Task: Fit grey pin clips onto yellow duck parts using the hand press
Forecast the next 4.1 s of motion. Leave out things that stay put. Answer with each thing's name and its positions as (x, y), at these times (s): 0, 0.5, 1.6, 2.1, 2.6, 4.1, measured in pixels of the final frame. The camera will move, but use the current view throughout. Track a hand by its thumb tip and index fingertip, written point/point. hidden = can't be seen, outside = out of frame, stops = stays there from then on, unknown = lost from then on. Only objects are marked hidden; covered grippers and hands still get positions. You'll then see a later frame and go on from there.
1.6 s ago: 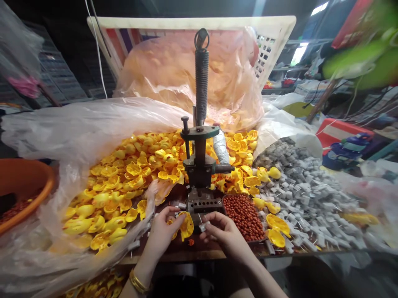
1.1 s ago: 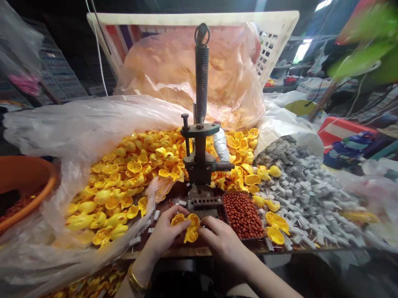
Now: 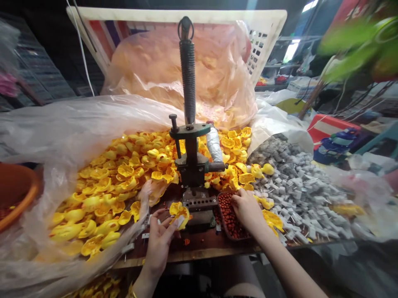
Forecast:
press lever with wrapped handle: (213, 145) (213, 145) (213, 145) (222, 126) (212, 136) (212, 137)
yellow duck shell: (179, 214) (177, 211) (193, 195) (192, 195) hidden hidden
grey pin clip: (180, 221) (176, 217) (192, 199) (189, 196) hidden hidden
left hand: (178, 218)/(167, 208) (177, 219)/(177, 215) (195, 201)/(196, 203) (197, 194)/(196, 196) (115, 220)/(116, 220) (183, 219)/(186, 213)
right hand: (236, 199)/(234, 205) (216, 209)/(212, 211) (220, 113)/(216, 125) (213, 100)/(216, 116) (217, 140)/(217, 145) (198, 226)/(192, 222)

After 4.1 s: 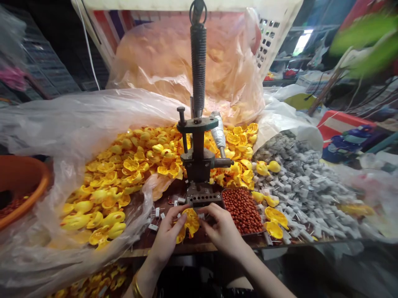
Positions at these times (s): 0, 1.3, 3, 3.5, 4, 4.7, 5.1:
yellow duck shell: (188, 223) (187, 203) (198, 193) hidden hidden hidden hidden
grey pin clip: (201, 217) (184, 212) (197, 197) hidden hidden hidden hidden
yellow duck shell: hidden hidden hidden hidden (113, 219) (186, 221) (184, 221)
grey pin clip: hidden hidden hidden hidden (259, 179) (199, 223) (192, 217)
left hand: (188, 214)/(191, 207) (187, 214)/(184, 206) (198, 197)/(198, 200) unknown
right hand: (202, 220)/(197, 217) (221, 206)/(216, 207) unknown

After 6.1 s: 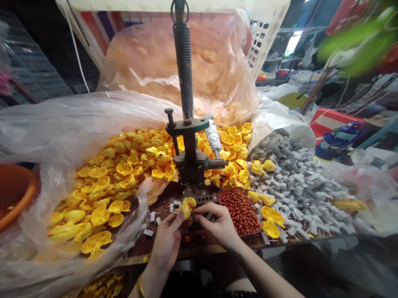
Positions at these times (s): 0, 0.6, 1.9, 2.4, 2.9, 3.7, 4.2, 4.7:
press lever with wrapped handle: (213, 136) (213, 136) (217, 112) (222, 106) (213, 138) stops
yellow duck shell: (188, 206) (186, 204) (195, 195) (190, 192) hidden hidden hidden hidden
grey pin clip: (185, 210) (184, 208) (193, 199) (188, 193) hidden hidden hidden hidden
yellow duck shell: hidden hidden hidden hidden hidden (170, 214) (183, 235) (176, 226)
grey pin clip: hidden hidden hidden hidden (250, 167) (201, 213) (195, 223) (190, 226)
left hand: (184, 212)/(187, 209) (184, 210)/(185, 206) (192, 200)/(196, 201) (193, 196)/(193, 197) (115, 217)/(114, 212) (165, 219)/(168, 218) (183, 235)/(182, 218) (175, 218)/(183, 213)
right hand: (196, 217)/(192, 214) (195, 211)/(191, 210) (216, 94)/(210, 106) (228, 67)/(212, 90) (246, 170)/(257, 177) (196, 218)/(197, 211) (193, 226)/(190, 223) (190, 239)/(184, 233)

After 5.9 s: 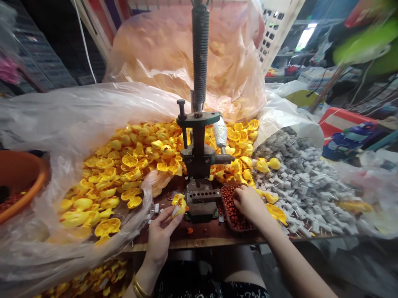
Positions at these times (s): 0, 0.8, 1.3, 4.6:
yellow duck shell: (179, 204) (193, 210) (186, 200) hidden
grey pin clip: (176, 210) (188, 214) (184, 207) hidden
left hand: (182, 215)/(179, 206) (190, 216)/(194, 210) (190, 208)/(192, 201) unknown
right hand: (238, 197)/(236, 198) (201, 220)/(195, 220) (198, 206)/(197, 209) unknown

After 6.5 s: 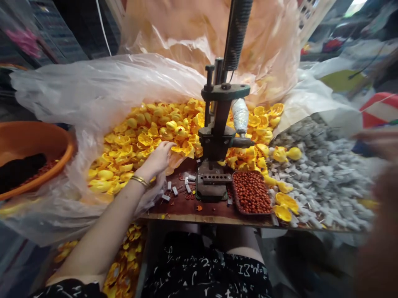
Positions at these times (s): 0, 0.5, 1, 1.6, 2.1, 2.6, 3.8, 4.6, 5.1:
press lever with wrapped handle: (240, 116) (240, 116) (240, 116) (240, 116) (240, 116) (240, 116) (240, 116) (260, 78) (247, 89)
yellow duck shell: (176, 150) (172, 179) (200, 193) (204, 196) (204, 191) (206, 191) (202, 181) (211, 171) (200, 169)
grey pin clip: hidden hidden (210, 201) (207, 207) (205, 206) (207, 202) (198, 185) (208, 174) (196, 172)
left hand: (171, 153)/(178, 146) (182, 183)/(173, 183) (197, 204)/(198, 193) (197, 205)/(202, 191) (199, 201)/(196, 187) (197, 201)/(201, 187) (200, 185)/(202, 181) (209, 174)/(211, 176) (196, 173)/(197, 173)

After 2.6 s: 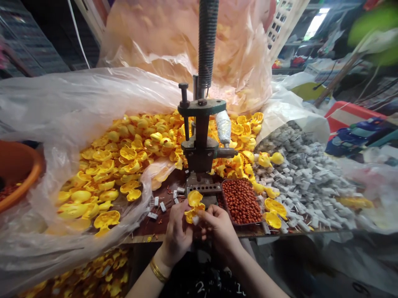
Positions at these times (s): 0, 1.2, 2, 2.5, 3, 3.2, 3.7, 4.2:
press lever with wrapped handle: (223, 127) (223, 127) (237, 94) (228, 103) (221, 124) stops
yellow duck shell: (195, 207) (190, 196) (200, 183) (188, 183) hidden hidden hidden hidden
grey pin clip: (196, 219) (185, 201) (197, 186) (184, 186) hidden hidden hidden hidden
yellow duck shell: (131, 190) (131, 190) (131, 190) (131, 190) (131, 190) (131, 192) (184, 206) (189, 212)
grey pin clip: hidden hidden hidden hidden hidden (256, 159) (208, 203) (204, 202)
left hand: (186, 219)/(188, 203) (188, 201)/(190, 196) (198, 187)/(200, 189) (183, 187)/(185, 187) (136, 201)/(133, 197) (135, 200)/(130, 201) (176, 220)/(179, 214) (177, 225)/(181, 217)
right hand: (197, 210)/(209, 219) (198, 205)/(194, 204) (247, 55)/(226, 79) (237, 72)/(220, 86) (246, 152)/(250, 154) (260, 174)/(261, 177) (217, 196)/(212, 196) (203, 204)/(202, 199)

